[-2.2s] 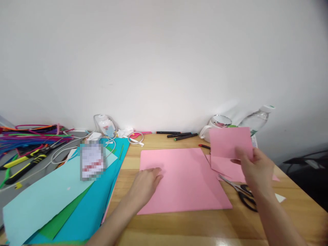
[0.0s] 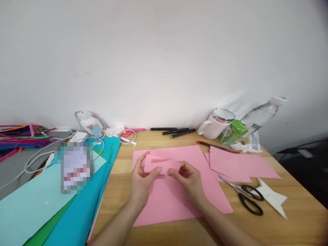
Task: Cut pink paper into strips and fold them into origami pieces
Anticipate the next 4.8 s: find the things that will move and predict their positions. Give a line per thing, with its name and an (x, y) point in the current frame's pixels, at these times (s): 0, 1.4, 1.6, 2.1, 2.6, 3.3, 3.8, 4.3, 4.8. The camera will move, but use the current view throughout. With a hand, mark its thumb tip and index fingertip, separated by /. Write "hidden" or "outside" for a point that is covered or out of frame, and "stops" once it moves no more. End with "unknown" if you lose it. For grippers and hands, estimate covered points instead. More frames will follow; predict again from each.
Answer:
left hand: (162, 167)/(151, 154) (161, 166)/(159, 162) (161, 166)/(158, 162) (161, 166)/(158, 163) (160, 166)/(158, 163) (161, 166)/(158, 164) (160, 165)/(158, 162) (160, 165)/(158, 162) (161, 166)/(154, 175)
right hand: (170, 170)/(174, 173) (171, 170)/(176, 170) (171, 170)/(174, 160) (170, 170)/(176, 174) (170, 170)/(177, 174) (170, 169)/(177, 174) (170, 169)/(176, 174) (170, 169)/(177, 174) (171, 168)/(178, 171)

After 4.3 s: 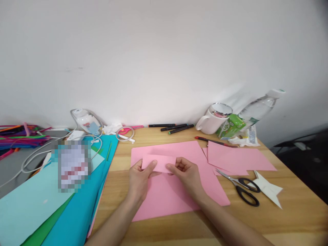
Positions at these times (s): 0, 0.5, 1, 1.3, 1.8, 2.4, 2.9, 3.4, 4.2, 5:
small pink paper square: (159, 164) (160, 165) (162, 167) (162, 168) (165, 169) (167, 169) (163, 170) (165, 172) (160, 170) (165, 162)
left hand: (158, 161)/(156, 159) (159, 162)/(151, 171) (155, 167)/(153, 171) (154, 168)/(156, 164) (158, 169)/(163, 172) (164, 172)/(166, 170) (160, 174)/(166, 172) (160, 175)/(160, 172) (155, 178)/(154, 161) (163, 169)/(162, 169)
right hand: (168, 165)/(175, 170) (168, 164)/(176, 167) (172, 167)/(173, 157) (173, 168)/(170, 161) (176, 168)/(173, 166) (174, 168)/(170, 167) (166, 173)/(164, 178) (176, 173)/(175, 179) (170, 173)/(165, 158) (166, 168)/(174, 148)

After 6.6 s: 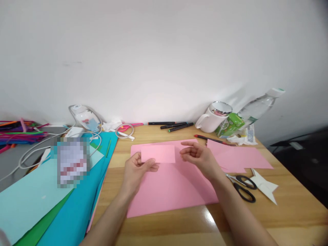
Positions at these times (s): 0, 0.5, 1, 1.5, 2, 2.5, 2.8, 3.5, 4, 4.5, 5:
small pink paper square: (158, 154) (165, 171) (163, 166) (160, 163) (158, 166) (165, 166) (167, 164) (162, 171) stops
left hand: (157, 160)/(152, 158) (161, 169)/(157, 165) (158, 161)/(153, 149) (163, 165)/(159, 152) (160, 165)/(159, 157) (153, 171)/(165, 165) (163, 183)/(169, 159) (160, 165)/(158, 159) (162, 169)/(161, 159) (162, 168)/(162, 160) (161, 165)/(160, 159)
right hand: (182, 156)/(182, 145) (169, 169)/(158, 170) (164, 177)/(159, 159) (162, 177)/(161, 157) (167, 165)/(164, 168) (175, 154)/(169, 154) (171, 159)/(172, 147) (165, 169)/(168, 164) (166, 168)/(169, 168) (166, 167)/(170, 170) (169, 166)/(164, 167)

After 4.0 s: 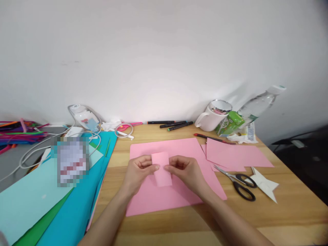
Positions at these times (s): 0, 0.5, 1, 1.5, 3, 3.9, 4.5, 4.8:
left hand: (161, 168)/(160, 158) (161, 167)/(161, 159) (159, 164)/(159, 158) (160, 165)/(159, 158) (168, 175)/(168, 169) (169, 177)/(168, 169) (161, 164)/(157, 174) (159, 162)/(157, 174)

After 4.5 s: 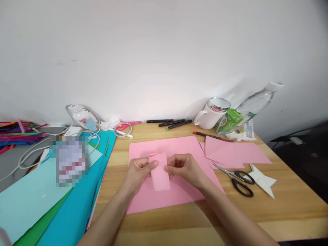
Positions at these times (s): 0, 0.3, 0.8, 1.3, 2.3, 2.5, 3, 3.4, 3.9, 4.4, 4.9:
small pink paper square: (159, 172) (161, 167) (161, 167) (162, 167) (159, 167) (160, 168) (163, 166) (169, 178) (171, 172) (179, 159) (167, 161)
left hand: (160, 163)/(156, 173) (158, 160)/(156, 172) (161, 163)/(156, 178) (160, 165)/(147, 181) (157, 167)/(163, 163) (156, 167)/(161, 163) (150, 162)/(154, 159) (168, 171)/(154, 181) (163, 172)/(156, 182) (163, 173)/(173, 179) (172, 183)/(165, 150)
right hand: (164, 169)/(168, 171) (166, 165)/(170, 166) (166, 164)/(170, 165) (167, 163)/(170, 163) (162, 170)/(163, 176) (163, 169)/(162, 173) (180, 154)/(175, 156) (165, 164)/(167, 164) (171, 156)/(174, 160) (181, 145)/(184, 146) (174, 152)/(171, 142)

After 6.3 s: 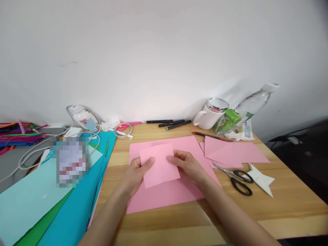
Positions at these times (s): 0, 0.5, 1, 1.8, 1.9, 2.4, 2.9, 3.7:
small pink paper square: (159, 165) (159, 167) (158, 169) (159, 172) (160, 173) (160, 168) (156, 162) (155, 163)
left hand: (156, 160)/(160, 158) (158, 164)/(159, 164) (159, 163)/(158, 168) (158, 161)/(158, 172) (159, 161)/(158, 172) (150, 155)/(160, 163) (161, 160)/(160, 156) (161, 162)/(157, 152)
right hand: (169, 159)/(168, 160) (170, 155)/(166, 155) (165, 167)/(159, 157) (168, 165)/(164, 162) (167, 165)/(165, 162) (168, 161)/(166, 158) (166, 161)/(166, 160) (165, 164)/(171, 165)

